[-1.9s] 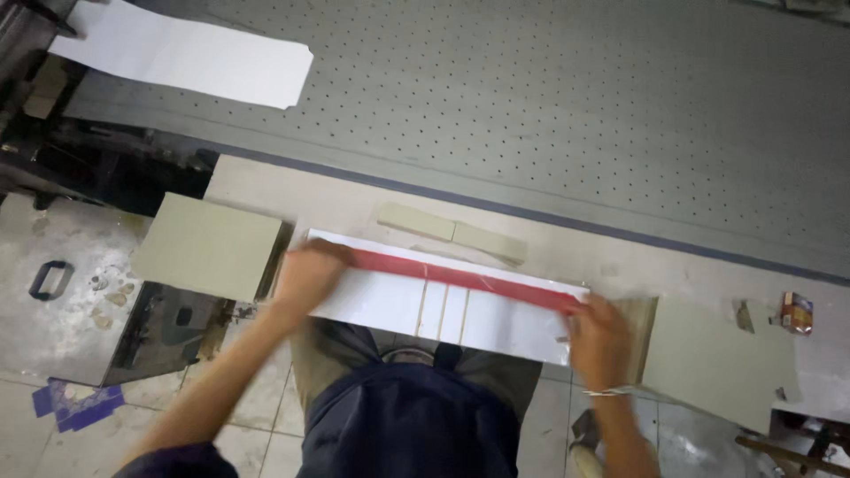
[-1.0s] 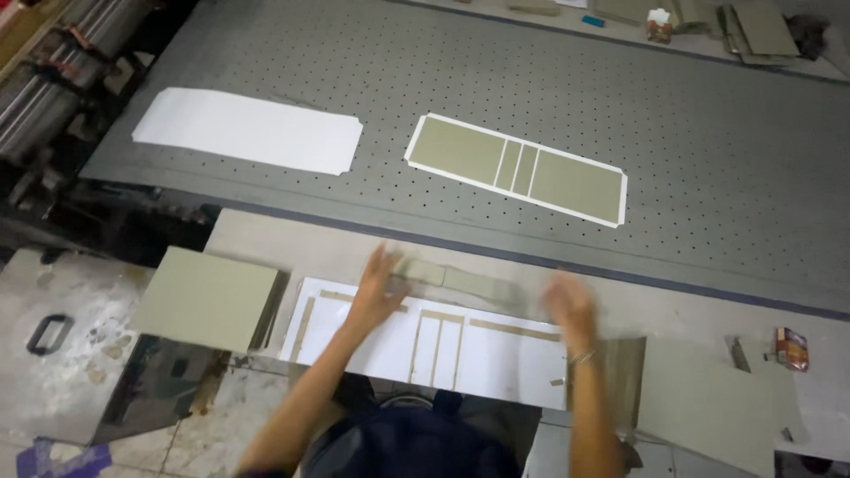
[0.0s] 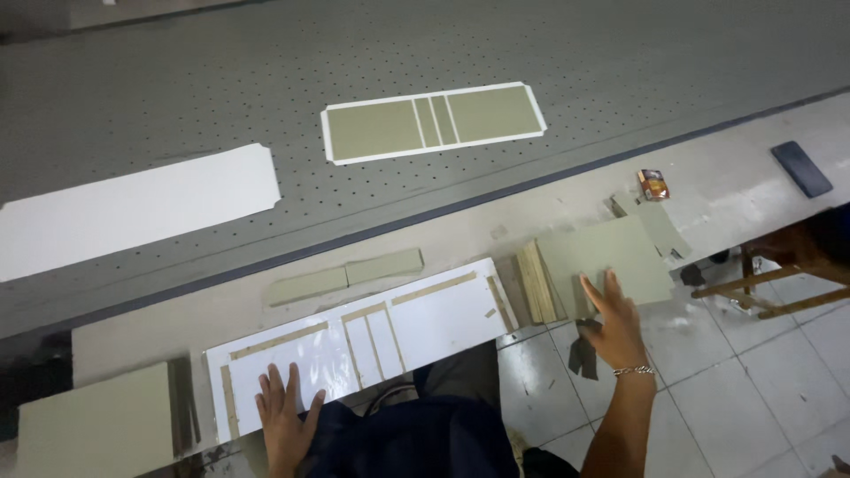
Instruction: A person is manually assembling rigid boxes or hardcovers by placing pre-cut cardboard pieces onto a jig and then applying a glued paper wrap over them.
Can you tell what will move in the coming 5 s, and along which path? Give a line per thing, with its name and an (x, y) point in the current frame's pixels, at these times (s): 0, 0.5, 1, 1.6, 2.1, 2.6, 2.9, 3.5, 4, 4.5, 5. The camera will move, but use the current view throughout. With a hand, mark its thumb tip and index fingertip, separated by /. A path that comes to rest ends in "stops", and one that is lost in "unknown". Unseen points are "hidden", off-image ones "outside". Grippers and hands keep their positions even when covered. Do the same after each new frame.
large grey cardboard panel: (604, 266) (521, 276) (447, 327) (446, 330) (446, 319) (435, 322) (438, 331) (433, 332) (434, 329) stops
large grey cardboard panel: (96, 422) (96, 422) (96, 422) (96, 422) (100, 438) (109, 460) (273, 418) (270, 396) (263, 391) (256, 399) (256, 399)
narrow grey cardboard strip: (307, 285) (307, 285) (307, 285) (307, 285) (307, 285) (307, 285) (307, 285) (307, 285) (307, 285) (323, 278) (359, 344)
narrow grey cardboard strip: (384, 266) (384, 266) (384, 266) (384, 266) (384, 266) (384, 266) (384, 266) (384, 266) (384, 266) (381, 262) (389, 328)
left hand: (321, 398)/(292, 365) (324, 395)/(294, 365) (324, 392)/(293, 365) (235, 402)/(220, 382) outside/(133, 428) (179, 448)/(173, 418) (334, 433)/(343, 409) (335, 416)/(340, 393) (327, 338)/(319, 323) (299, 291)/(299, 275) (378, 368)/(367, 345)
right hand: (583, 328)/(582, 275) (522, 301)/(499, 288) (448, 369)/(435, 360) (449, 372)/(433, 363) (456, 364)/(439, 342) (454, 359)/(439, 328) (447, 368)/(428, 339) (429, 357)/(421, 334) (405, 320)/(401, 306) (401, 271)/(390, 250) (391, 363)/(397, 335)

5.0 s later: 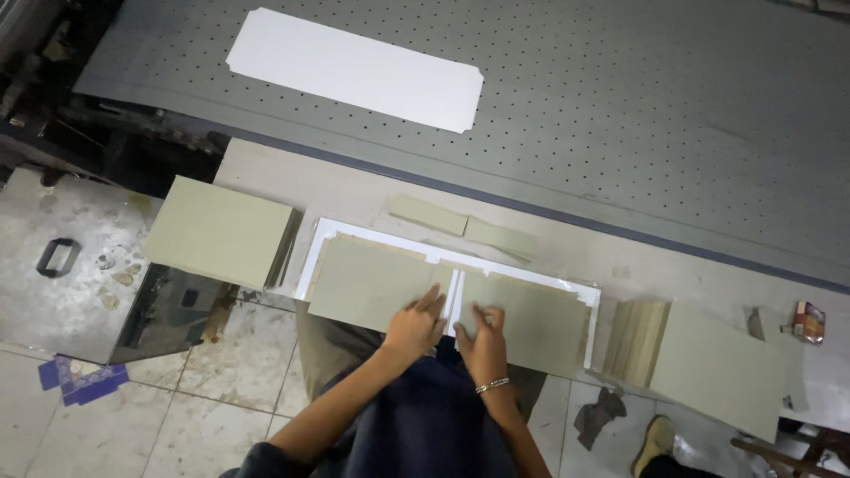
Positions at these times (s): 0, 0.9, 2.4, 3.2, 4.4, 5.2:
narrow grey cardboard strip: (440, 292) (440, 288) (446, 288) (438, 311) stops
narrow grey cardboard strip: (470, 295) (467, 305) (473, 287) (481, 315) stops
narrow grey cardboard strip: (502, 239) (516, 249) (458, 307) (458, 315) stops
red paper wrap with white back: (355, 69) (355, 69) (355, 69) (355, 69) (633, 109) (583, 245)
left hand: (443, 322)/(443, 297) (446, 326)/(446, 302) (446, 316)/(448, 294) (435, 292)/(445, 265) (420, 285)/(421, 247) (402, 181)/(419, 189)
right hand: (456, 324)/(472, 305) (508, 276)/(511, 260) (451, 353)/(457, 321) (463, 305)/(471, 284) (528, 169)/(534, 147) (581, 271)/(605, 265)

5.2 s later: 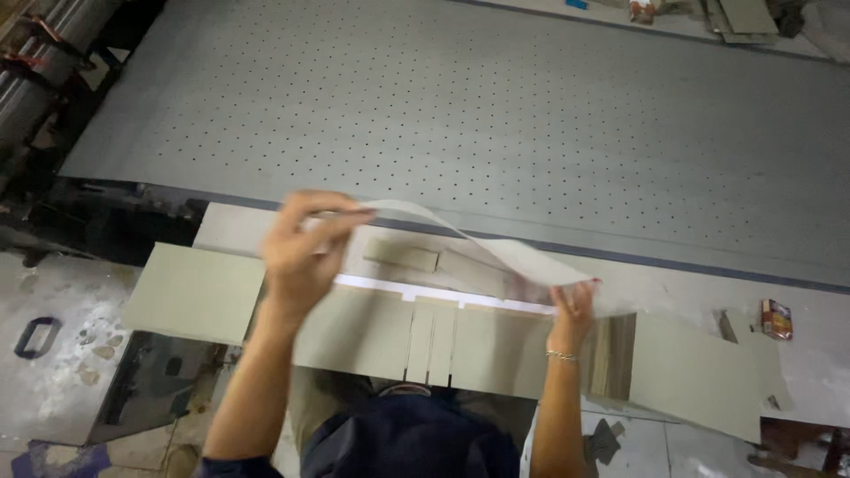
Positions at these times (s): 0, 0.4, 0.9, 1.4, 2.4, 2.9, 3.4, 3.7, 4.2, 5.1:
red paper wrap with white back: (471, 242) (431, 282) (463, 335) (474, 327) (424, 342) (413, 344) (416, 345) (415, 344) (415, 339) (424, 323)
left hand: (354, 216)/(368, 221) (229, 248)/(235, 232) (294, 304)/(302, 289) (301, 295)/(306, 283) (302, 307)/(310, 292) (297, 304)/(316, 288) (303, 298)/(317, 286) (301, 300)/(314, 287) (425, 338)/(418, 304) (362, 312)/(345, 279)
right hand: (551, 290)/(573, 282) (587, 302)/(598, 295) (569, 354)/(566, 345) (569, 347)/(567, 331) (571, 347)/(565, 338) (568, 346)/(565, 336) (568, 347)/(568, 338) (567, 346)/(566, 336) (549, 344)/(567, 335) (507, 325)/(529, 301)

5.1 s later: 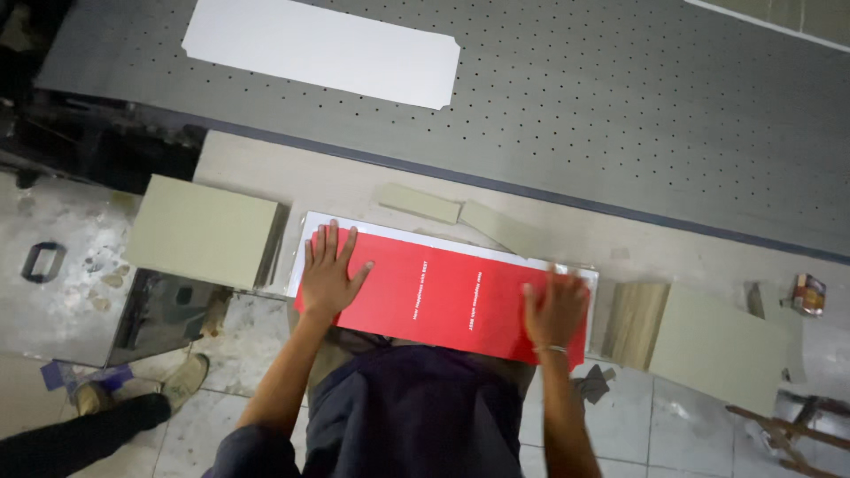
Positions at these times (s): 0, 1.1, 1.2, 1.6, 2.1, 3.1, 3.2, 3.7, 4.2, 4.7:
large grey cardboard panel: hidden hidden hidden hidden hidden (267, 74) (262, 63) (503, 163) stops
narrow grey cardboard strip: hidden hidden hidden hidden hidden (270, 15) (269, 3) (508, 93) stops
narrow grey cardboard strip: hidden hidden hidden hidden hidden outside outside (510, 70) stops
red paper wrap with white back: (446, 293) (446, 314) (445, 315) (447, 311) (447, 265) (268, 4) outside (509, 88) stops
large grey cardboard panel: (717, 348) (717, 348) (717, 348) (717, 348) (717, 348) (717, 348) (717, 348) (717, 348) (724, 349) (758, 374)
left hand: (373, 266)/(355, 229) (416, 341)/(437, 307) (418, 336)/(439, 316) (401, 296)/(430, 289) (309, 224)/(304, 219) (282, 121)/(270, 118) (279, 111)/(267, 108) (335, 172)/(319, 149) (373, 274)/(360, 250) (369, 282)/(366, 267)
right hand: (525, 287)/(551, 264) (439, 350)/(447, 309) (467, 340)/(447, 310) (506, 317)/(488, 297) (616, 294)/(623, 290) (466, 224)/(471, 206) (478, 290)/(482, 274) (523, 326)/(529, 310) (677, 388)/(688, 348) (733, 393)/(730, 368)

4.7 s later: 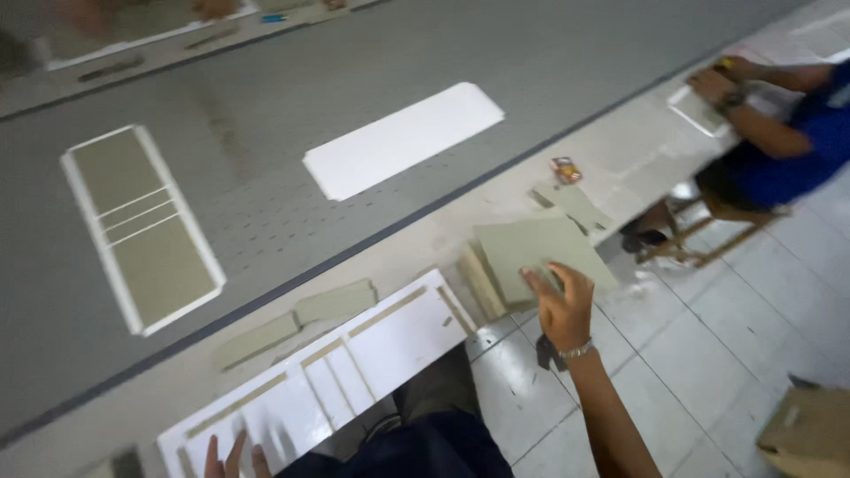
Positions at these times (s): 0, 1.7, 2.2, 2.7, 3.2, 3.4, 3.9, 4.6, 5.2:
large grey cardboard panel: (542, 259) (422, 328) (414, 329) (406, 329) (412, 333) stops
large grey cardboard panel: hidden outside outside outside (257, 447) (252, 440) (244, 448) stops
narrow grey cardboard strip: (256, 341) (256, 341) (256, 341) (256, 341) (256, 341) (256, 341) (269, 326) (283, 368) (320, 374)
narrow grey cardboard strip: (336, 301) (336, 301) (336, 301) (336, 301) (336, 301) (336, 301) (336, 301) (346, 343) (344, 360)
left hand: (253, 446)/(241, 436) outside outside outside/(266, 476) (316, 459)/(319, 432) (312, 454)/(316, 427) (270, 356)/(257, 335) (293, 399)/(279, 378) (341, 403)/(326, 377)
right hand: (543, 284)/(527, 270) (429, 381)/(398, 368) unknown

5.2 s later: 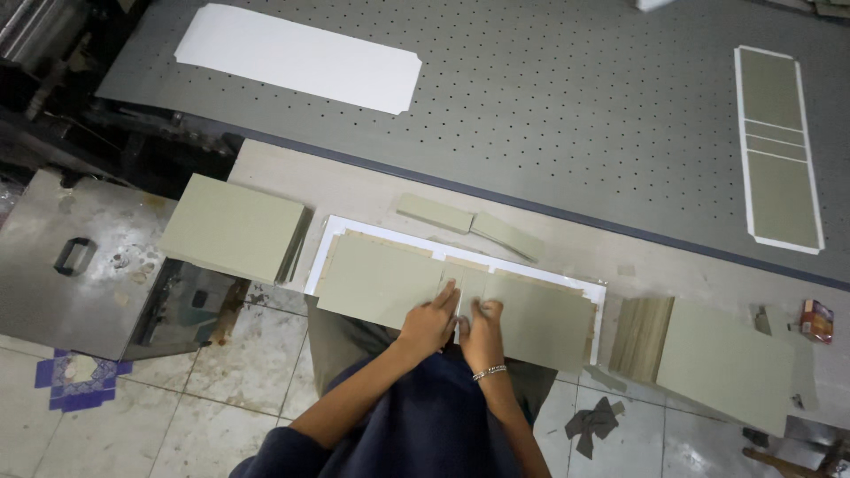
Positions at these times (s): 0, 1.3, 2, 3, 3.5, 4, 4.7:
narrow grey cardboard strip: (450, 283) (444, 304) (444, 304) (444, 304) (444, 304) (444, 304) hidden
narrow grey cardboard strip: (473, 289) (466, 308) (466, 308) (466, 308) (466, 308) (466, 308) hidden
red paper wrap with white back: (300, 58) (300, 58) (300, 58) (465, 21) (414, 213) (546, 224) (481, 295)
left hand: (454, 319)/(457, 291) (443, 286)/(444, 260) (428, 273)/(409, 231) (422, 268)/(403, 224) (437, 177)/(419, 114) (346, 182)/(321, 136) (320, 229)/(328, 224)
right hand: (460, 318)/(474, 298) (486, 302)/(513, 271) (516, 299)/(564, 272) (553, 171)/(544, 147) (545, 222)/(538, 212) unknown

